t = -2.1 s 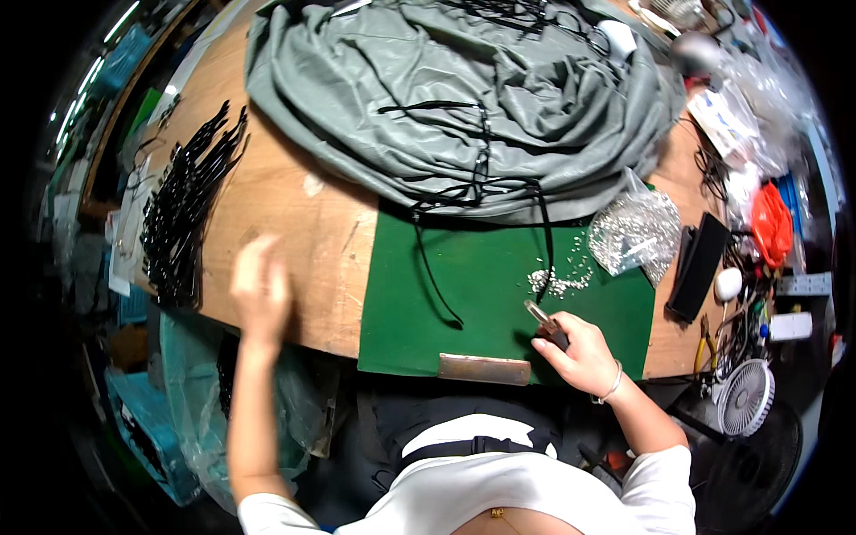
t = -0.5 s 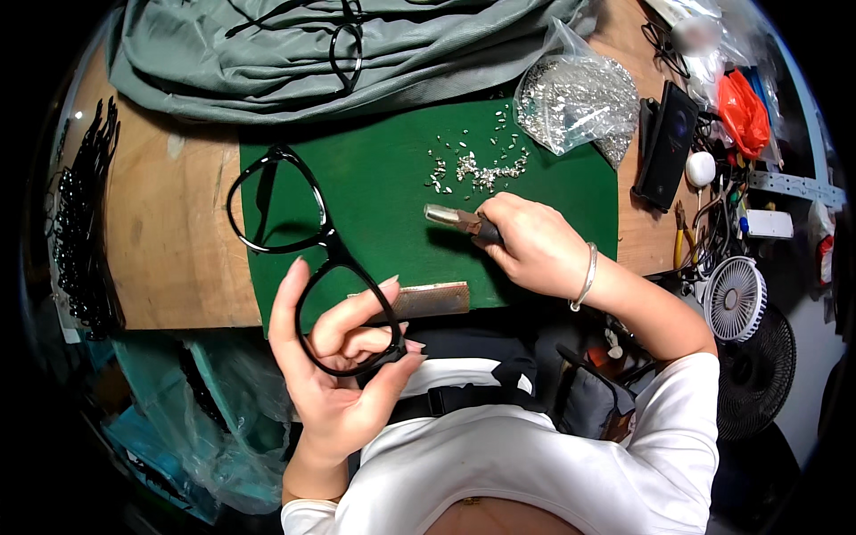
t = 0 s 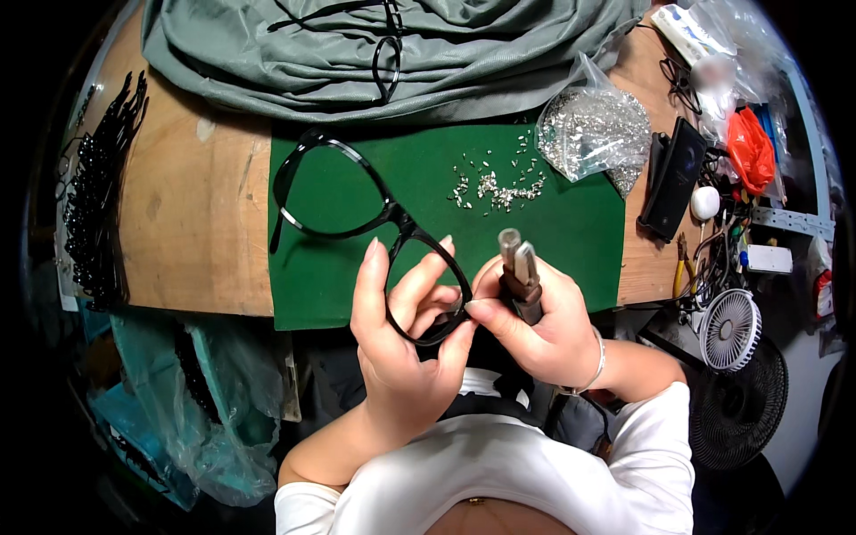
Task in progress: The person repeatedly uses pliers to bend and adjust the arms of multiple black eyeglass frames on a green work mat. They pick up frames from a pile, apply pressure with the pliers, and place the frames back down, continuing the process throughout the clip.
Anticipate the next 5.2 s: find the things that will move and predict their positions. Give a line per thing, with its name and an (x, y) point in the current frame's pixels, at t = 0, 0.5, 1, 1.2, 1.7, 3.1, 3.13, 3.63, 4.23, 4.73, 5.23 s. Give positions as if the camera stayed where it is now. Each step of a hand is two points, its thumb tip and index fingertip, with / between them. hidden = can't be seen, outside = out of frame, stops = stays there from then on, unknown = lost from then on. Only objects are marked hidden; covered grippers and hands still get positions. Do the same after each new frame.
black-handled pliers: (523, 285) (501, 271) (525, 317) (492, 361) (498, 321) (516, 251) (516, 246) (511, 247) (509, 272) (515, 277) (487, 345)
black eyeglass frame: (400, 218) (440, 214) (404, 233) (408, 238) (408, 231) (462, 308) (460, 308) (461, 351) (458, 363) (457, 371) (440, 385)
left hand: (471, 321)/(377, 244) (480, 342)/(396, 232) (458, 379)/(350, 245) (456, 384)/(355, 243) (451, 358)/(370, 238) (470, 342)/(445, 279) (469, 343)/(446, 280) (462, 384)/(456, 303) (458, 394)/(460, 322) (452, 394)/(452, 322) (432, 408)/(443, 349)
right hand: (472, 313)/(481, 295) (472, 333)/(468, 327) (506, 378)/(491, 344) (486, 402)/(496, 378) (500, 362)/(497, 330) (465, 277)/(471, 278) (465, 274)/(470, 279) (480, 290)/(481, 303) (475, 315)/(481, 315) (485, 324)/(494, 313) (483, 377)/(494, 354)

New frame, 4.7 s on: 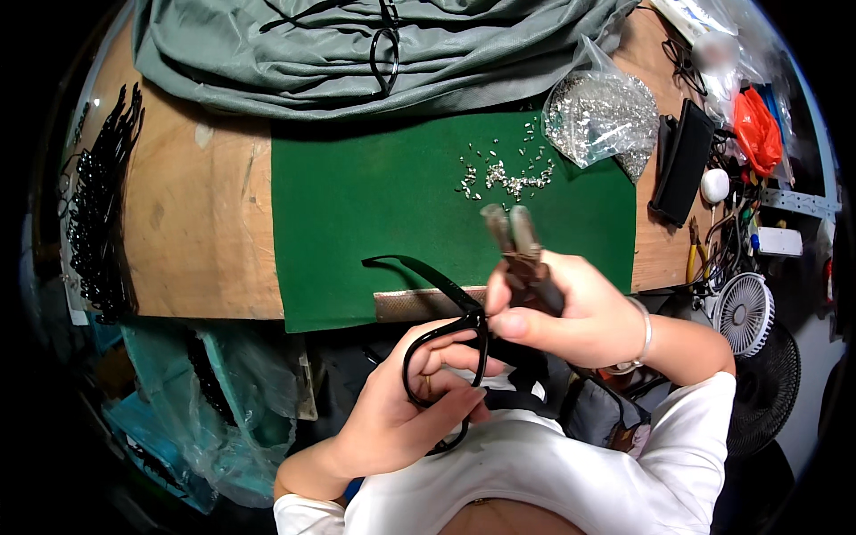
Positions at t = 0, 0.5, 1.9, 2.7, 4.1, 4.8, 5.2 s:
black-handled pliers: (527, 269) (501, 339) (523, 276) (500, 210) (548, 307) (515, 322) (520, 210)
black eyeglass frame: (471, 368) (451, 383) (264, 258) stops
black eyeglass frame: (388, 29) (388, 29) (390, 2) (425, 245) (421, 229) (436, 222) (437, 280)
left hand: (467, 391)/(464, 318) (448, 406)/(456, 345) (361, 28)/(365, 24) (463, 367)/(360, 248) (478, 368)/(381, 233) (472, 348)/(384, 229) (465, 368)/(412, 291)
right hand: (498, 320)/(507, 308) (498, 373)/(509, 349) (527, 287)/(523, 245) (515, 229)/(520, 213) (528, 365)/(513, 335) (515, 367)/(521, 325) (525, 232)/(529, 215)

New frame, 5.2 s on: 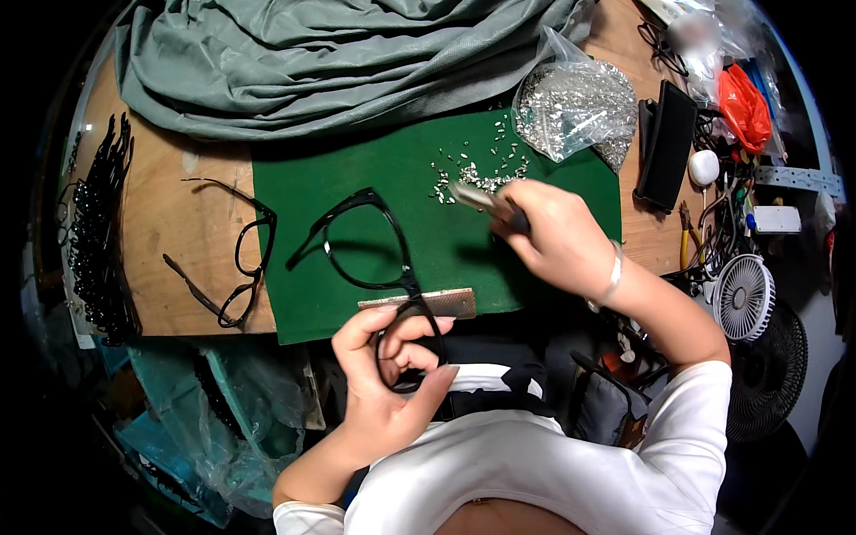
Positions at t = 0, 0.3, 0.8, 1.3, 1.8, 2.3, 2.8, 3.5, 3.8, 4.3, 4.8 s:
black-handled pliers: (500, 210) (485, 201) (491, 247) (479, 236) (507, 318) (510, 319) (482, 332) (495, 242) (487, 230) outside outside
black eyeglass frame: (411, 286) (446, 311) (445, 309) (451, 348) (442, 374) (438, 380) (442, 387) (354, 294) (263, 229) (249, 266) (249, 266)
left hand: (449, 371)/(388, 298) (452, 394)/(404, 298) (458, 343)/(425, 285) (463, 370)/(434, 294) (443, 398)/(435, 324) (442, 405)/(440, 336) (445, 403)/(445, 336) (370, 320)/(360, 278) (276, 246)/(253, 217) outside outside
right hand: (507, 232)/(510, 214) (501, 219)/(504, 202) (446, 278)/(453, 266) (446, 283)/(454, 297) (493, 341)/(499, 326) (494, 353)/(496, 338) (485, 358)/(505, 335) (486, 272)/(499, 256) (481, 260)/(498, 246) outside outside

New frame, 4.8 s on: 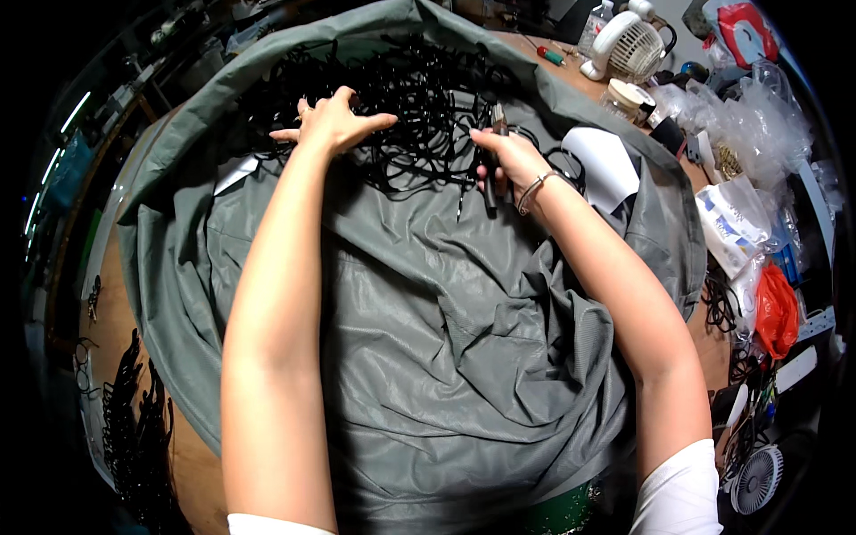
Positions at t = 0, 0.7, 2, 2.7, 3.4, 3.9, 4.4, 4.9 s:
black-handled pliers: (499, 144) (512, 442) outside (554, 531) outside outside outside outside
tangled bunch of black eyeglass frames: (408, 114) (404, 350) (434, 524) stops
left hand: (382, 122)/(345, 96) (348, 409)/(336, 379) outside outside outside outside outside outside
right hand: (471, 133)/(480, 141) (473, 468)/(465, 443) outside outside/(571, 530) outside outside outside outside

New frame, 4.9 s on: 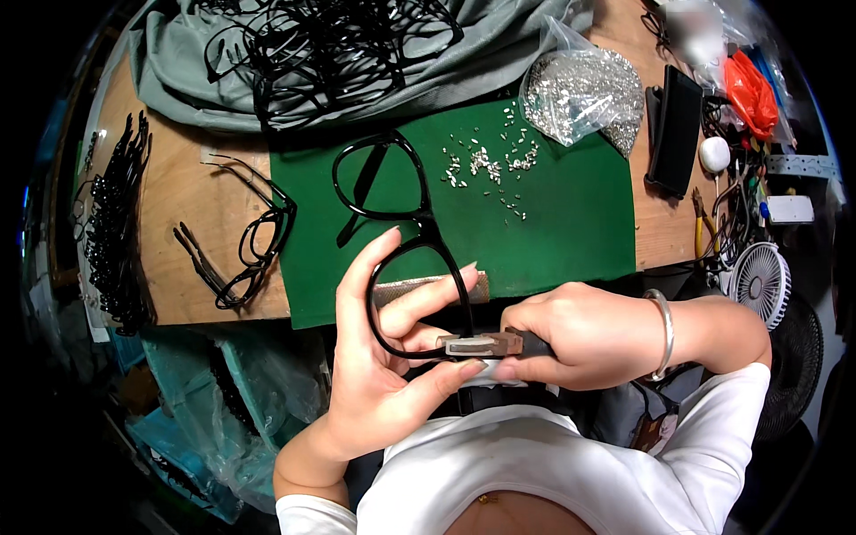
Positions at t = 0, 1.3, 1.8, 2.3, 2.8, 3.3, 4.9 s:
black-handled pliers: (506, 345) (524, 216) (527, 260) (521, 231) (536, 257) (514, 329) (513, 275)
black eyeglass frame: (428, 227) (458, 301) (477, 302) (474, 330) (466, 365) (465, 375) (255, 254)
left hand: (473, 361)/(383, 231) (460, 347)/(462, 322) (487, 344)/(449, 281) (489, 367)/(469, 290) (470, 397)/(456, 312) (464, 400)/(465, 337) (287, 103)/(276, 98)
right hand: (502, 373)/(524, 349) (542, 235)/(536, 214) (488, 280)/(495, 267) (481, 276)/(489, 286) (517, 304)/(512, 316) (511, 365)/(523, 347) (506, 296)/(511, 275)

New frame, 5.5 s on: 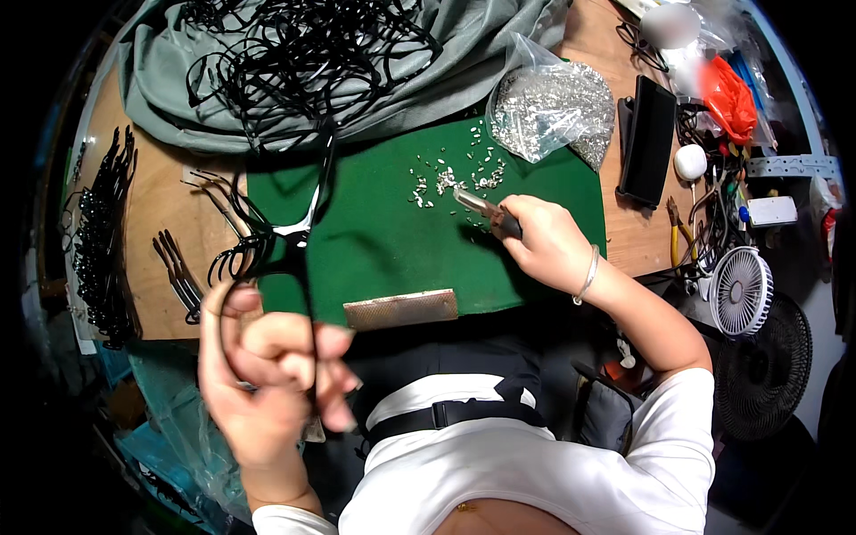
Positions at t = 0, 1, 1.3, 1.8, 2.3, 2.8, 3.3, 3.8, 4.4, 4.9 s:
black-handled pliers: (496, 215) (509, 287) (478, 265) (459, 272) (451, 286) (458, 362) (478, 293) (486, 221) (494, 251) (463, 247)
black eyeglass frame: (294, 243) (373, 240) (392, 233) (380, 232) (366, 243) (373, 253) (383, 247) (391, 322) (425, 333) (435, 335)
left hand: (288, 347)/(251, 275) (462, 325)/(351, 270) (462, 331)/(364, 261) (456, 354)/(343, 248) (437, 369)/(326, 260) (418, 376)/(328, 262) (431, 357)/(350, 255) (413, 407)/(349, 306) (441, 368)/(411, 308) (451, 368)/(426, 302)
right hand: (504, 237)/(507, 222) (458, 320)/(465, 302) (453, 315)/(455, 310) (432, 322)/(442, 331) (432, 349)/(436, 345) (455, 392)/(483, 365) (478, 324)/(488, 301) (501, 242)/(505, 227) (478, 275)/(485, 257) (434, 295)/(442, 302)

